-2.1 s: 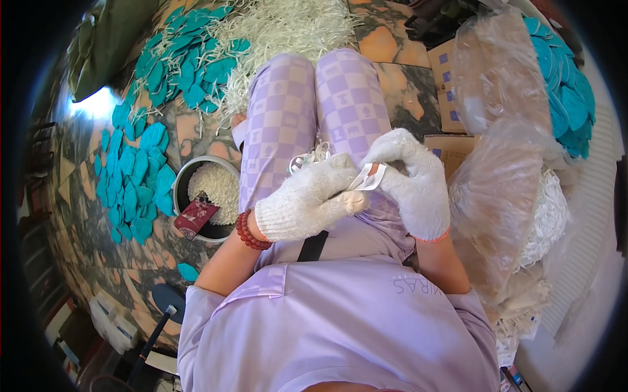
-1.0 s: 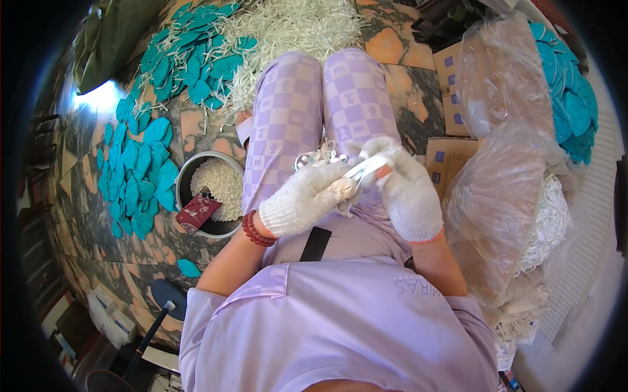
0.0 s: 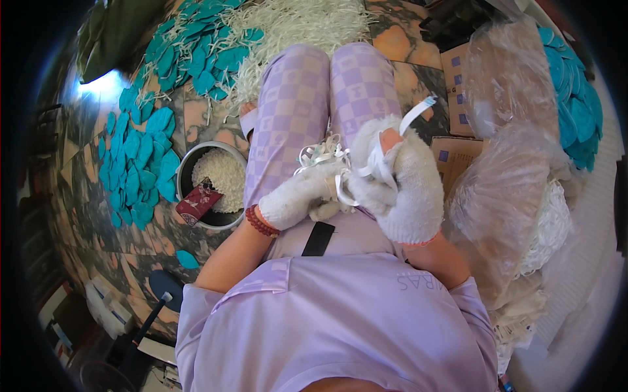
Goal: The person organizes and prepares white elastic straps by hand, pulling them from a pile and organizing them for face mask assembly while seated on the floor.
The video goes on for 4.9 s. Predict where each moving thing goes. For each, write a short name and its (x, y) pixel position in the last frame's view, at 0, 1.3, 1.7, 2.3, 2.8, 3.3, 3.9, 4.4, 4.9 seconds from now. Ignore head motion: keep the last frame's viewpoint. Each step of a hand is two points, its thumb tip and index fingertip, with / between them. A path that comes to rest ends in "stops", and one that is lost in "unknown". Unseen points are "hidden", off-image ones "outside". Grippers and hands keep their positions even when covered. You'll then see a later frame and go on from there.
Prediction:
bunch of white elastic straps: (379, 160) (477, 205) (422, 180) (373, 175) (369, 181) (366, 181) (449, 164) (510, 166) (531, 173)
left hand: (343, 174)/(353, 194) (358, 184)/(349, 179) (351, 187)/(340, 178) (329, 179)/(338, 173) (331, 172)/(333, 177) (363, 197)/(370, 190) (355, 201)/(352, 206) (350, 218)/(346, 221) (345, 220)/(341, 221)
right hand: (402, 124)/(386, 160) (536, 187)/(528, 183) (429, 154)/(427, 146) (351, 181)/(347, 160) (360, 182)/(355, 173) (370, 174)/(363, 168) (509, 127)/(501, 133) (547, 157)/(549, 146) (568, 167)/(575, 162)

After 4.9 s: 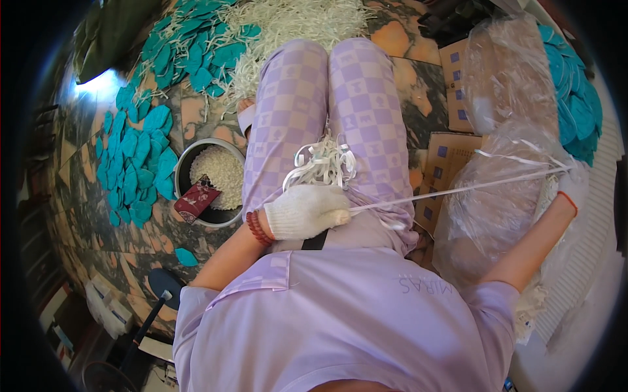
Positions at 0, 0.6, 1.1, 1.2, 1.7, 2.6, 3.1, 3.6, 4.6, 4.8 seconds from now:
bunch of white elastic straps: (530, 169) (359, 193) (375, 184) (393, 195) (461, 180) (482, 195) (364, 184) (357, 188) (454, 172) (477, 165)
left hand: (344, 217)/(340, 217) (345, 197)/(344, 203) (343, 196)/(340, 206) (345, 200)/(341, 208) (345, 195)/(343, 203) (338, 217)/(335, 205) (327, 162)/(341, 173) (340, 177)/(349, 177) (304, 212)/(303, 224) (220, 178)/(230, 180)
right hand: (567, 163)/(574, 157) (356, 203)/(353, 191) (378, 191)/(373, 194) (406, 174)/(403, 195) (523, 159)/(509, 167) (546, 179)/(525, 208) (342, 204)/(353, 183) (350, 194)/(351, 181) (491, 154)/(483, 162) (517, 158)/(509, 152)

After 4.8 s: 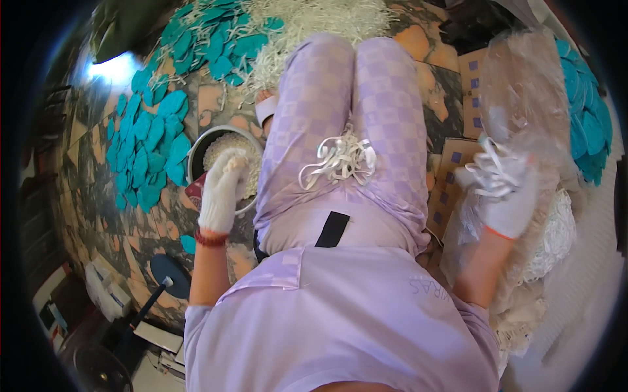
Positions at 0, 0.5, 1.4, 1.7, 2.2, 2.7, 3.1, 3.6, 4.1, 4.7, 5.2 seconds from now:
bunch of white elastic straps: hidden hidden hidden (328, 157) (352, 154) (369, 150) (322, 159) (389, 175) (375, 150) (357, 159) (427, 150)
left hand: (239, 162)/(248, 165) (235, 160)/(232, 156) (264, 134)/(262, 140) (268, 139)/(273, 149) (318, 148)/(316, 115) (353, 173)/(352, 186) (342, 182)/(337, 195) (336, 201)/(326, 219) (277, 168)/(289, 174) (324, 175)/(321, 154) (354, 190)/(354, 198)

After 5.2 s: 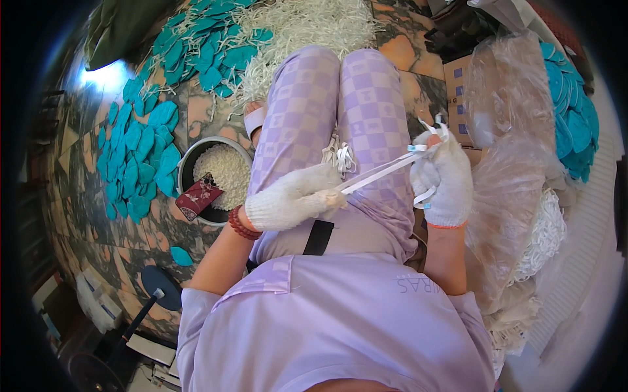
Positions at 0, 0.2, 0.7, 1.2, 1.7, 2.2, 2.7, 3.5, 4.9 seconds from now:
bunch of white elastic straps: (409, 158) (414, 150) (375, 175) (397, 188) (452, 165) (470, 203) (411, 152) (402, 163) (410, 183)
left hand: (339, 200)/(339, 207) (329, 187)/(336, 195) (343, 206)/(342, 213) (347, 211)/(346, 225) (330, 198)/(328, 215) (343, 181)/(347, 204) (312, 159)/(316, 174) (360, 189)/(357, 189) (384, 202)/(385, 188)
right hand: (438, 136)/(420, 138) (436, 140)/(423, 137) (372, 188)/(363, 162) (414, 150)/(392, 153) (496, 131)/(486, 153) (557, 177)/(542, 184) (384, 169)/(397, 154) (395, 163)/(386, 160) (416, 151)/(411, 163)

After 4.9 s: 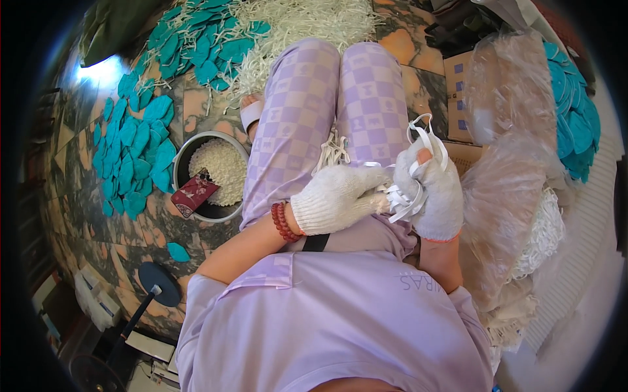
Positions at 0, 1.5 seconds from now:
bunch of white elastic straps: (412, 181) (449, 175)
left hand: (384, 200)/(386, 185) (353, 207)/(348, 208)
right hand: (420, 149)/(413, 161) (489, 142)/(479, 158)

